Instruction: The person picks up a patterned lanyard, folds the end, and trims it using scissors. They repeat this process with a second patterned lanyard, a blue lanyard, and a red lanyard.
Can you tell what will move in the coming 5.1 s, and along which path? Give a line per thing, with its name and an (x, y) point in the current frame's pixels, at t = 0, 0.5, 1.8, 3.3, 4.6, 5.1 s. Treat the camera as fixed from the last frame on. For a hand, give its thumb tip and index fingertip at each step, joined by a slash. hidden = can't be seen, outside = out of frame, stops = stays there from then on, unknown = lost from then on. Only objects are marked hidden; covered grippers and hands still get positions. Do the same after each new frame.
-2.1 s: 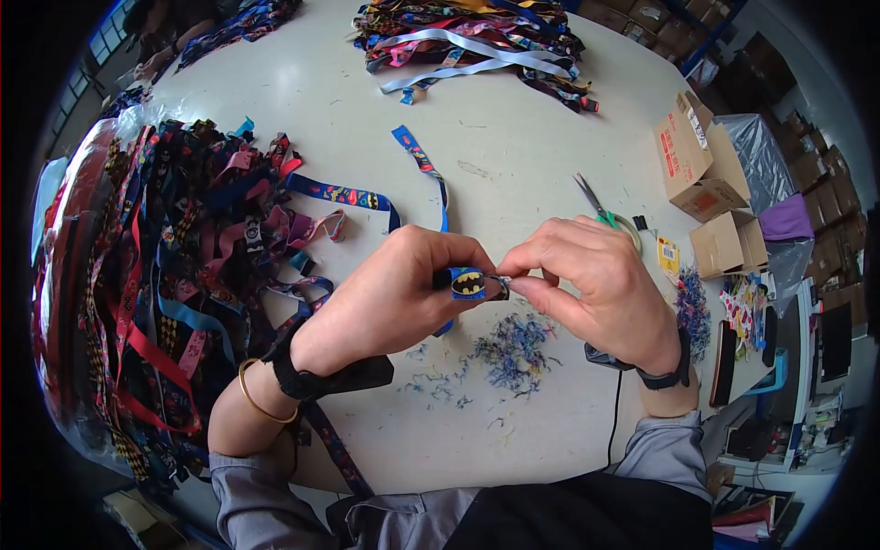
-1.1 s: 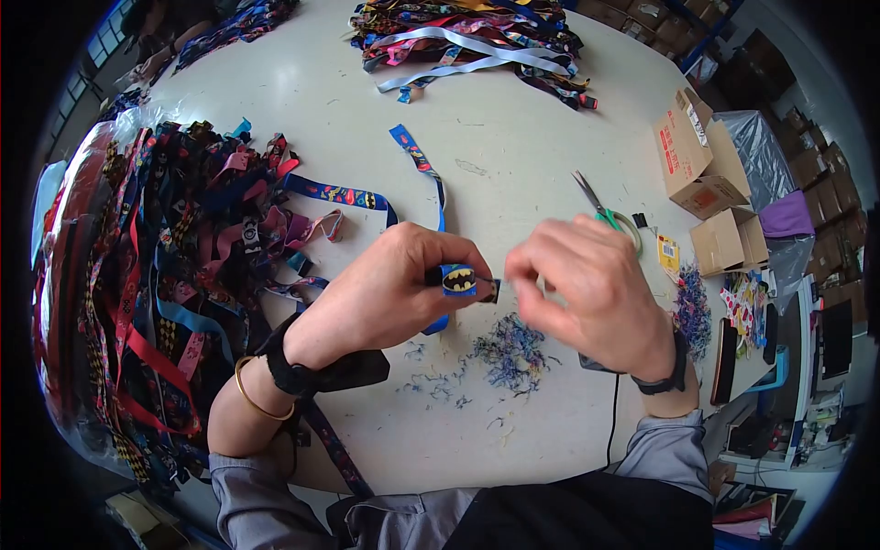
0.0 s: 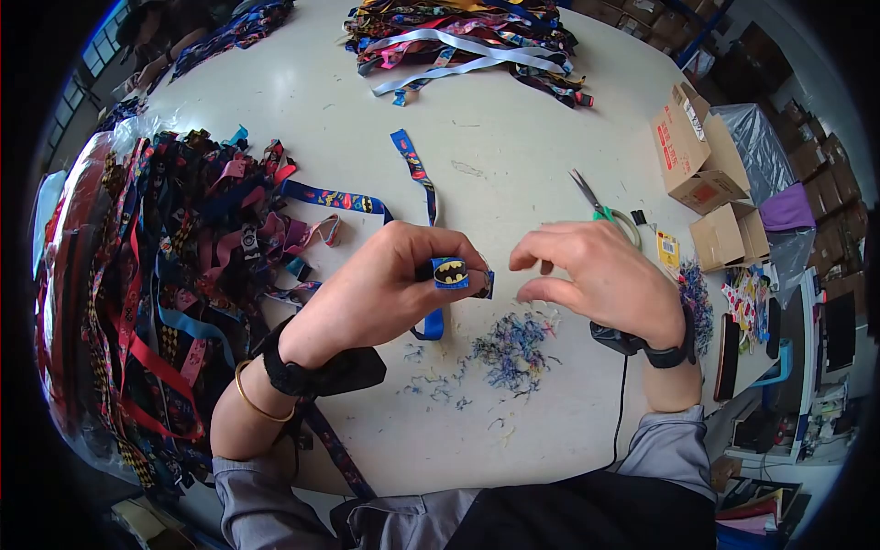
blue Batman-patterned lanyard: (447, 274) (453, 275) (458, 272) (302, 108) outside outside
left hand: (478, 289)/(478, 284) (482, 286)/(480, 291) (471, 276)/(474, 278) (184, 89)/(221, 72) unknown
right hand: (529, 281)/(528, 261) (494, 285)/(510, 267) (517, 277)/(531, 263) (456, 179)/(455, 197) outside (457, 118)/(463, 139)

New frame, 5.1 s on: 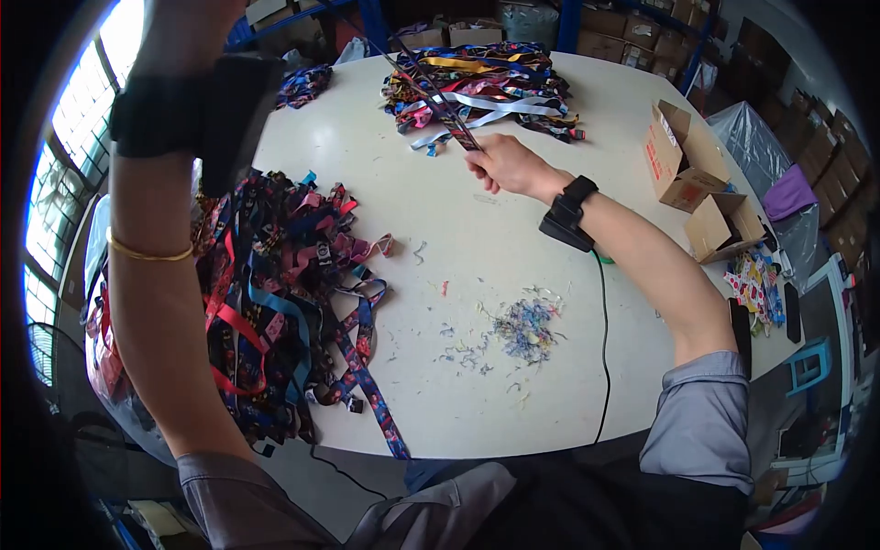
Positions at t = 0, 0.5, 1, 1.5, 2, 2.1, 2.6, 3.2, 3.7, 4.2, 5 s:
blue Batman-patterned lanyard: (419, 85) (115, 377) (100, 363) (104, 390) (112, 387) (107, 381) hidden hidden hidden hidden hidden
right hand: (469, 160)/(475, 174) (430, 263)/(424, 261) (420, 347)/(393, 336) (435, 390)/(405, 380) (504, 423)/(469, 416) (508, 420)/(481, 410) (494, 369)/(474, 350) (498, 338)/(507, 271) (509, 322)/(511, 258) (495, 332)/(495, 269) (490, 336)/(493, 273)

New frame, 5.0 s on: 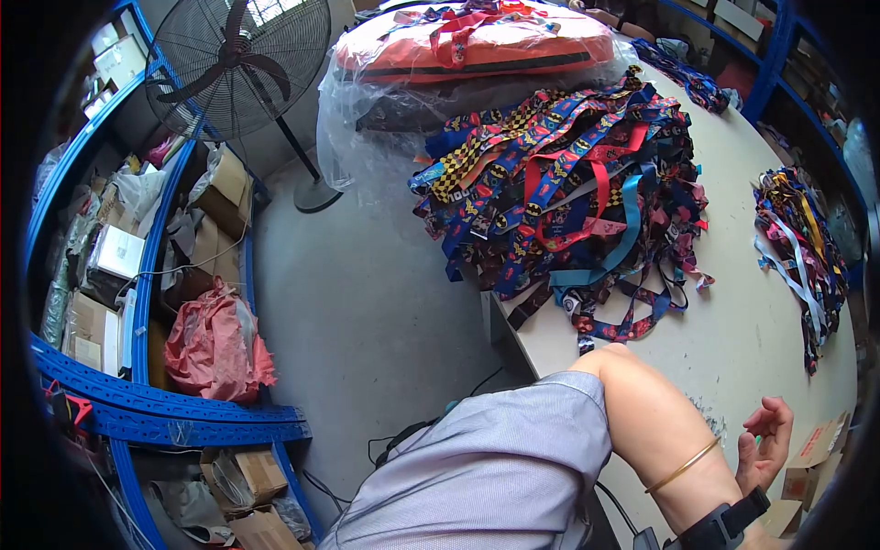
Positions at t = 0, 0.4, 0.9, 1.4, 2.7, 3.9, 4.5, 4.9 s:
red lanyard: hidden hidden hidden hidden (833, 356) (796, 350) (788, 361) (788, 348)
right hand: (746, 432)/(767, 399) (751, 418)/(756, 409) (745, 411)/(753, 389) (808, 371)/(818, 357) unknown

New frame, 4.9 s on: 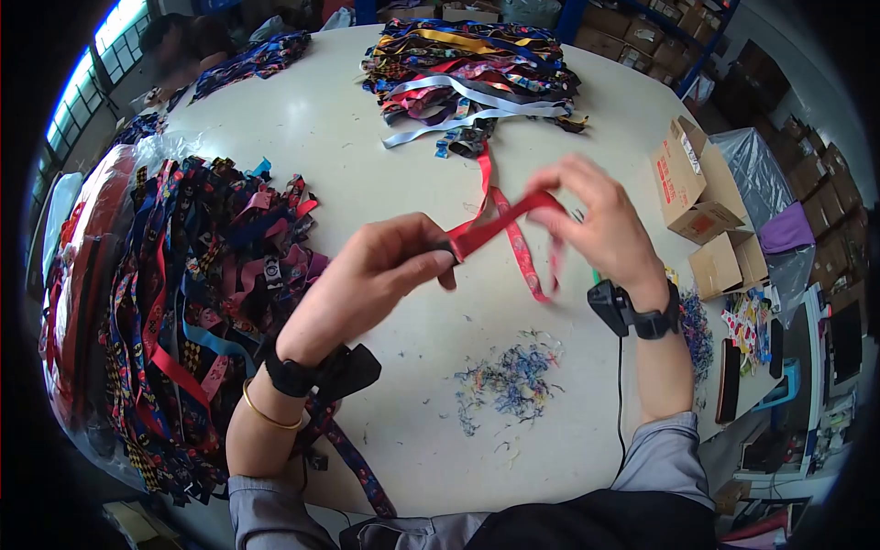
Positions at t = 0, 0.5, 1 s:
red lanyard: (492, 228) (482, 226) (471, 222)
green-handled scissors: (604, 254) (604, 254) (595, 203)
left hand: (453, 259)/(456, 264) (446, 249)/(447, 262) (425, 223)/(456, 244)
right hand: (543, 221)/(542, 197) (606, 265)/(625, 261) (598, 230)/(594, 210)

